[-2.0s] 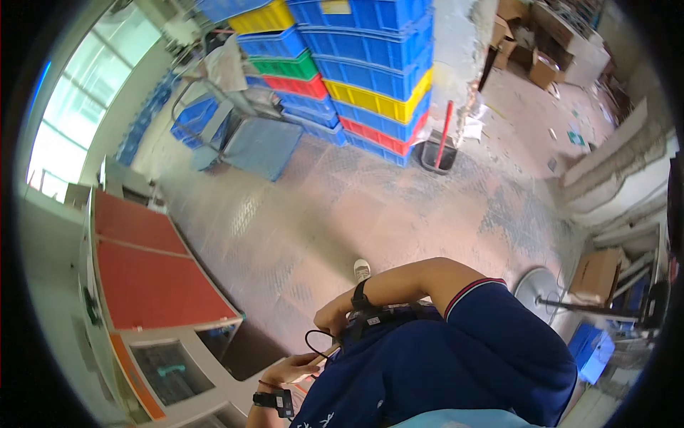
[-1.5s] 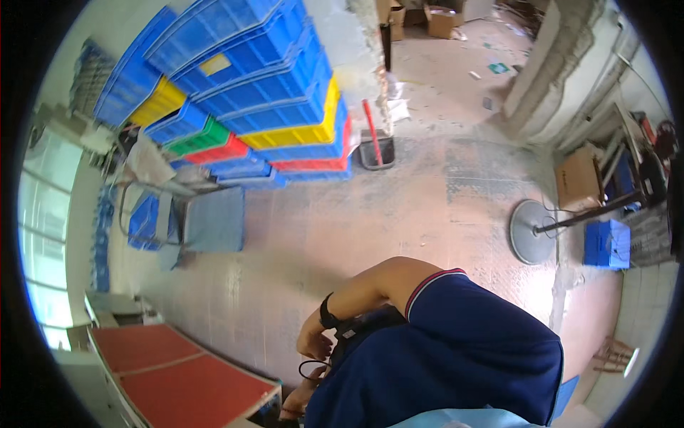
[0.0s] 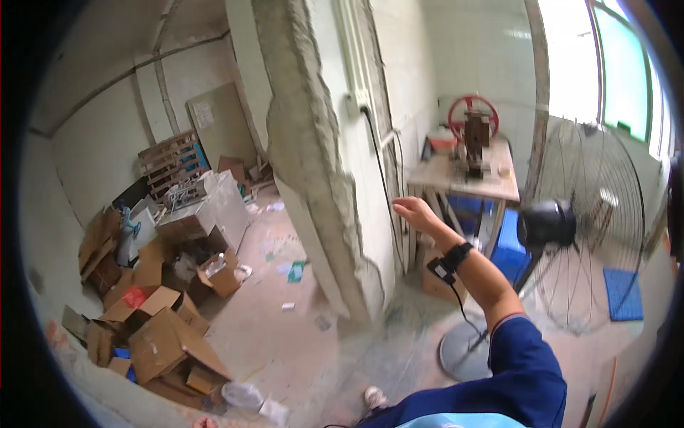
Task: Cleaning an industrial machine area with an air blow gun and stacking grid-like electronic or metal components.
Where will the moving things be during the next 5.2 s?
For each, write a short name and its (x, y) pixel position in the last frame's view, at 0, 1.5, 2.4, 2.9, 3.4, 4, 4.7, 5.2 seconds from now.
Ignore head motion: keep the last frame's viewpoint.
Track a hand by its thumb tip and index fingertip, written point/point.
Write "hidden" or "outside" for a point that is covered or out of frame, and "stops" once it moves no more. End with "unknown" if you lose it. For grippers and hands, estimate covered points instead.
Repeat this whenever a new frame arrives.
left hand: (208, 418)/(205, 417) outside unknown

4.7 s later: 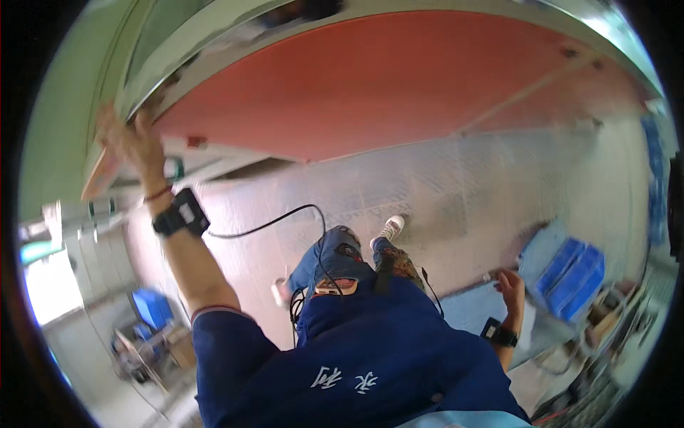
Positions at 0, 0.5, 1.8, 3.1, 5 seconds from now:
pink laminated sheet: hidden hidden outside (585, 32) (660, 153)
left hand: (142, 108)/(110, 99) (205, 62)/(158, 52) outside (586, 42)/(587, 39) (660, 137)/(659, 137)
right hand: (500, 274)/(498, 272) (470, 176)/(469, 177) (515, 251)/(512, 253) (592, 198)/(589, 199) (611, 267)/(605, 263)

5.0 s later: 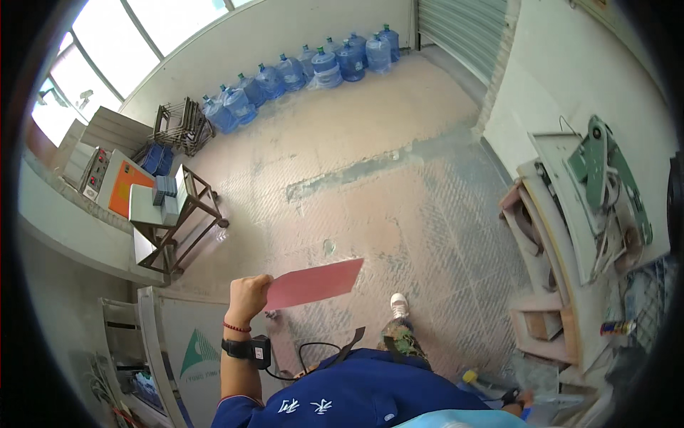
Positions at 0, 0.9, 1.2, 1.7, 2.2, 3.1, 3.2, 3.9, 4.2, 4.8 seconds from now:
pink laminated sheet: (314, 284) (266, 135) (248, 122) (187, 131) (144, 207) (153, 326) (163, 329) (168, 334) (171, 329) (167, 334)
orange air blow gun with hose: hidden hidden hidden hidden (103, 407) (103, 407) (103, 407) (103, 407) (103, 407) (113, 416)
left hand: (267, 284)/(269, 284) (238, 145)/(241, 145) (220, 137)/(222, 136) (173, 155)/(174, 153) (145, 231)/(145, 232) (162, 332)/(165, 336) (172, 332)/(178, 337) (170, 328)/(179, 345) (172, 323)/(182, 340) (166, 326)/(177, 342)
right hand: (519, 386)/(510, 389) (456, 211)/(456, 216) (444, 191)/(444, 197) (357, 93)/(358, 99) (193, 123)/(195, 124) (91, 274)/(94, 276) (87, 293)/(91, 295) (94, 388)/(95, 387) (104, 405)/(105, 404) unknown

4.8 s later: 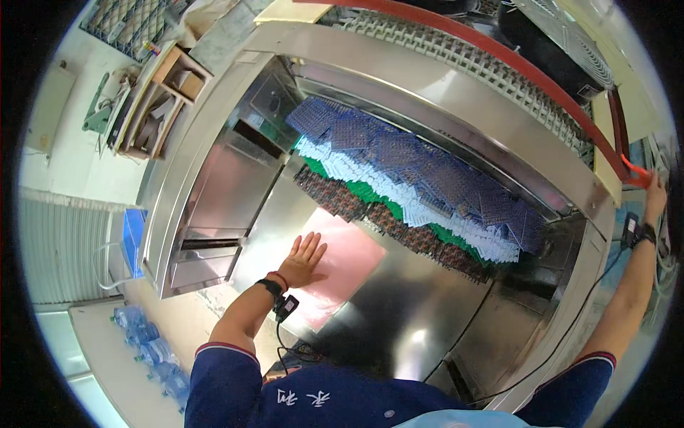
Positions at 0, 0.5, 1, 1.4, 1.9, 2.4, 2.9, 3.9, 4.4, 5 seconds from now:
pink laminated sheet: (333, 265) (322, 271) (308, 279) (310, 280) (310, 280) (321, 270) (329, 268) (332, 275) (321, 251) (306, 236)
orange air blow gun with hose: (638, 174) (612, 290) outside (316, 386) (329, 322) (323, 327) (313, 337) (314, 351) (339, 365) (332, 369)

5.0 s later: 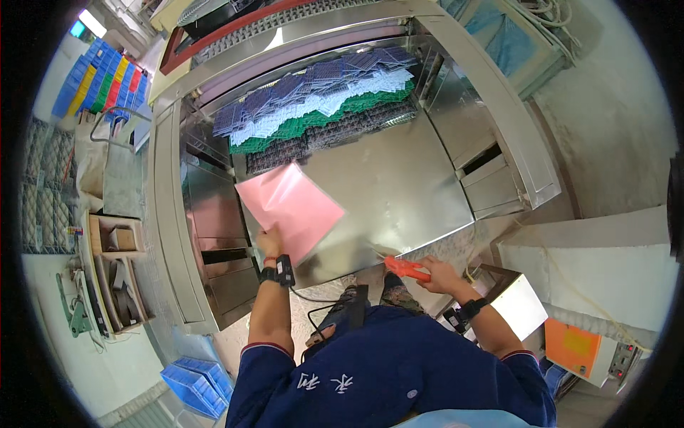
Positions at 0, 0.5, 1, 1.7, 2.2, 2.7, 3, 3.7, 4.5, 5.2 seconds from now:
pink laminated sheet: (290, 211) (357, 213) (360, 215) (357, 212) (357, 210) (346, 204) (331, 195) (326, 195) stops
orange air blow gun with hose: (406, 269) (405, 278) (376, 280) (455, 224) (387, 98) (221, 175) (201, 69) (308, 2) outside outside
left hand: (277, 220)/(270, 221) (334, 234)/(339, 227) (339, 241)/(345, 235) (340, 240)/(345, 233) (343, 242)/(347, 230) (343, 237)/(345, 226) (338, 231)/(336, 219) (334, 237)/(333, 220) stops
right hand: (420, 282)/(420, 264) (422, 287)/(419, 270) (397, 277)/(399, 271) (457, 241)/(463, 240) (387, 122)/(394, 124) (252, 172)/(254, 165) (220, 74)/(226, 70) (326, 10)/(332, 8) (294, 8)/(296, 6) outside/(418, 3)

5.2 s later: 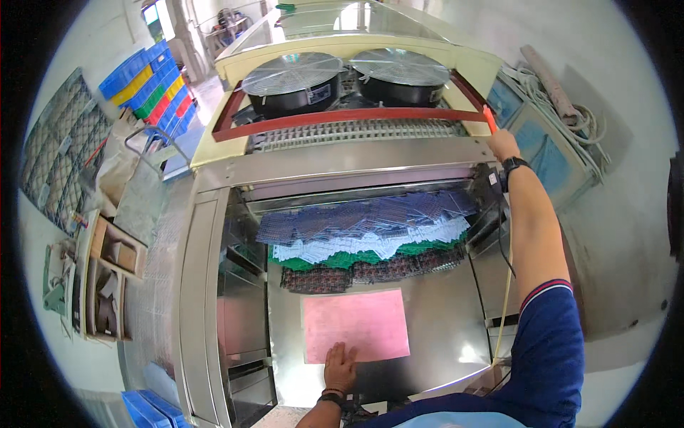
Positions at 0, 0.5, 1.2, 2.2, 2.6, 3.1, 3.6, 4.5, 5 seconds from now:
pink laminated sheet: (355, 325) (356, 324) (356, 323) (358, 321) (352, 318) (353, 315) (351, 315) (358, 325) (338, 334)
orange air blow gun with hose: (489, 119) (363, 275) (432, 276) (474, 424) outside outside outside outside outside
left hand: (352, 363)/(354, 349) (352, 359)/(353, 346) (352, 357)/(354, 343) (349, 353)/(353, 341) (342, 345)/(345, 333) (341, 339)/(345, 328) (341, 337)/(343, 324) (343, 344)/(343, 340) (326, 357)/(329, 352)
right hand: (485, 137)/(488, 140) (384, 294)/(386, 286) (425, 305)/(431, 294) outside outside outside outside outside outside

